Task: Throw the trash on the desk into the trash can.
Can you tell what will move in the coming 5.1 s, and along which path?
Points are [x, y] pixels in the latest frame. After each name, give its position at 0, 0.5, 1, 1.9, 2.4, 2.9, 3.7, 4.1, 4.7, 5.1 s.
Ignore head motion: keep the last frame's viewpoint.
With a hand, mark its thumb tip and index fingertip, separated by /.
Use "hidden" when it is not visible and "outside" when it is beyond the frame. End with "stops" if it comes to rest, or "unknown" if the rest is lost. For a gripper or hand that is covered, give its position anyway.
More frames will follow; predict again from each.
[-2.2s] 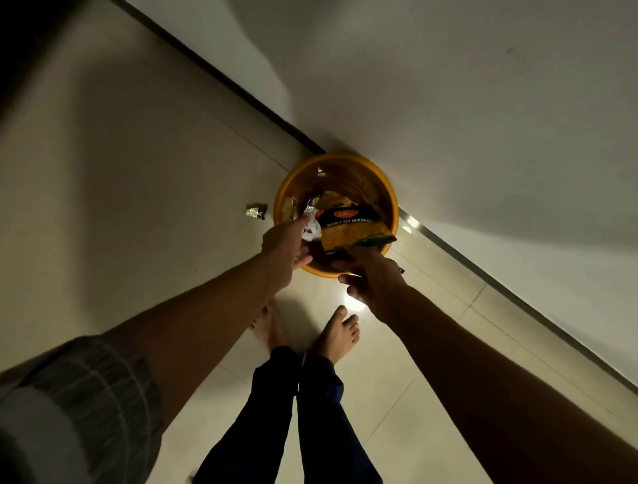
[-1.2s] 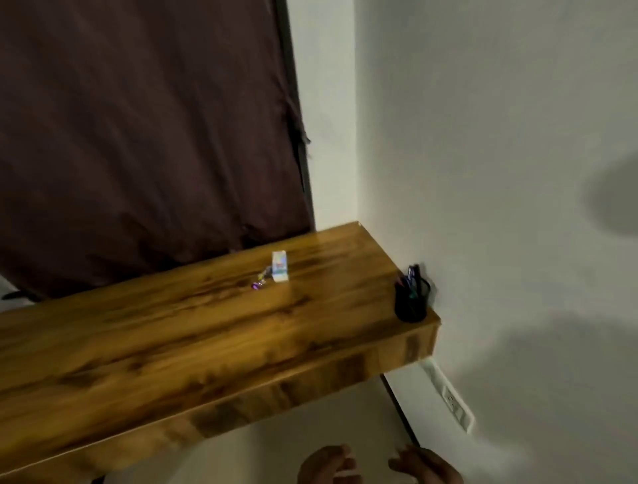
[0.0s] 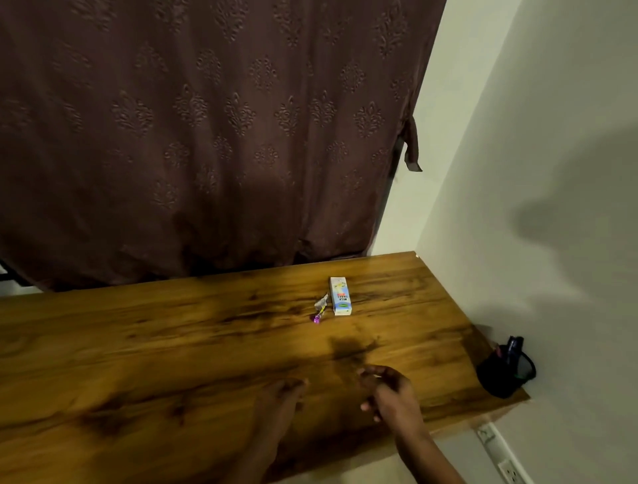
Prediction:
small milkshake carton: [340, 296] [340, 296] [339, 294] [382, 368] outside outside outside outside outside outside
torn silver and purple candy wrapper: [320, 308] [320, 308] [319, 307] [350, 361] outside outside outside outside hidden hidden
left hand: [305, 389]/[304, 391] [319, 324]/[312, 340] [319, 317]/[314, 323] [348, 384]/[342, 371] outside outside outside outside outside outside
right hand: [365, 378]/[363, 373] [347, 313]/[361, 313] [334, 301]/[351, 297] [384, 378]/[398, 376] outside outside outside outside outside outside

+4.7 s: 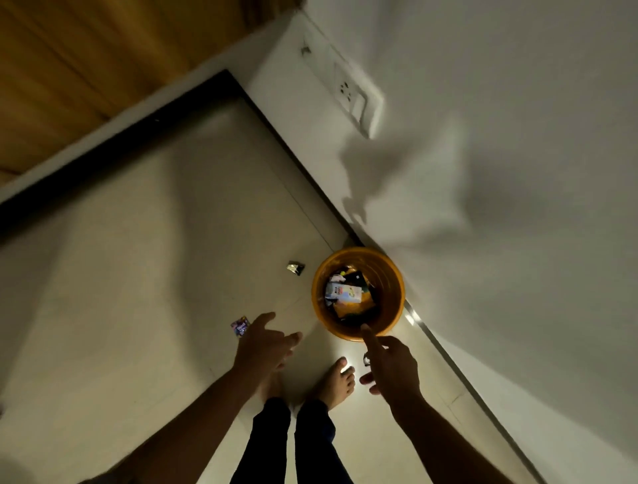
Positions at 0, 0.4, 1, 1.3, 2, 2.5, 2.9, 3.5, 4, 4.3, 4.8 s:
left hand: [301, 339]/[279, 317] [172, 435]/[161, 418] unknown
right hand: [366, 324]/[369, 342] [204, 385]/[238, 398] unknown

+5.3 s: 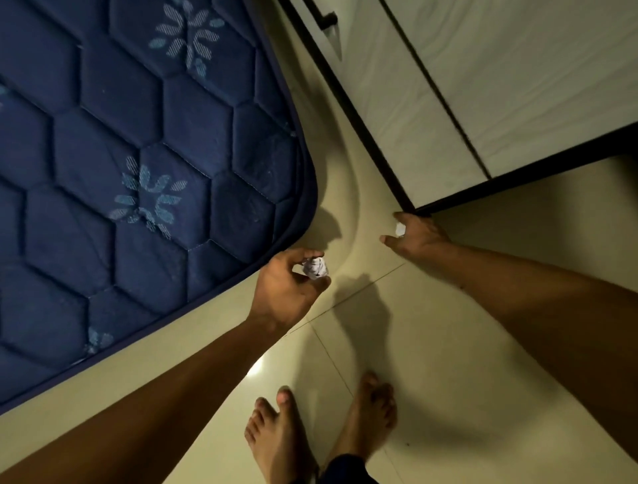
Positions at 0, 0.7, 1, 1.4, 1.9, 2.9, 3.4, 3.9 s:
crumpled paper ball: [314, 267] [307, 313] [348, 453] hidden hidden hidden hidden outside
crumpled paper ball: [401, 230] [400, 297] [555, 378] hidden hidden hidden hidden hidden
left hand: [327, 282]/[321, 258] [335, 343]/[325, 300] unknown
right hand: [380, 238]/[397, 215] [394, 313]/[392, 298] outside unknown

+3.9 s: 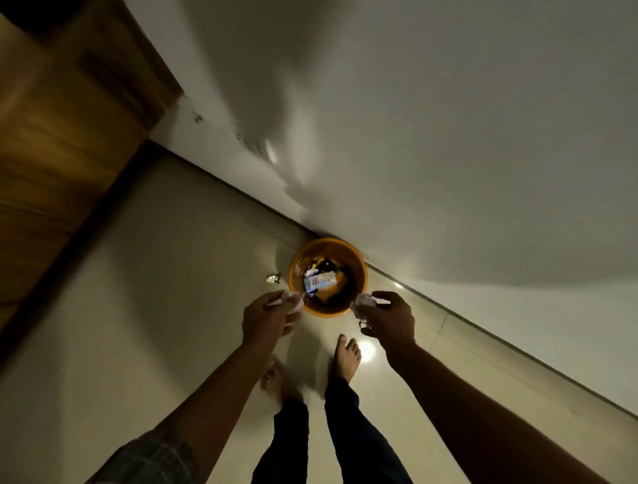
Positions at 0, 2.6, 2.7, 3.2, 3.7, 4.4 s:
crumpled paper ball: [289, 301] hidden hidden hidden [323, 261] [323, 261]
crumpled paper ball: [365, 303] hidden hidden hidden [329, 287] [329, 287]
colourful Gems candy packet: hidden [256, 349] [259, 349] [265, 348] [261, 345] [276, 296]
small gold foil wrapper: [273, 278] hidden hidden hidden [277, 291] [300, 315]
left hand: [297, 298]/[292, 295] [253, 349]/[241, 347] [256, 352]/[244, 347] [250, 344]/[248, 347] [249, 344]/[242, 336] [264, 299]/[259, 294]

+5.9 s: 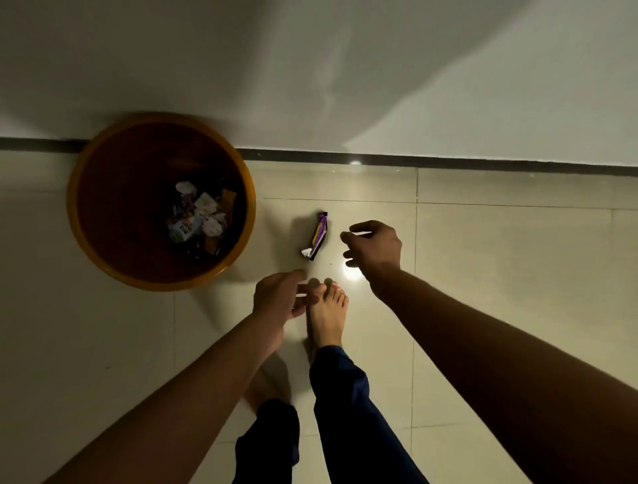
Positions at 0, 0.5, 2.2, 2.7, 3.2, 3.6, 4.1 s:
long purple chocolate wrapper: [317, 236] [317, 236] [155, 223] stops
orange plastic trash can: [161, 202] [161, 202] [161, 202] [186, 203] [90, 203] [26, 210] outside
left hand: [304, 275]/[309, 281] [303, 265]/[308, 268] [64, 324]/[113, 320] unknown
right hand: [346, 237]/[350, 232] [314, 220]/[335, 233] [203, 124]/[253, 145] [213, 173]/[195, 149] [121, 165]/[96, 143] [47, 179]/[45, 153] outside

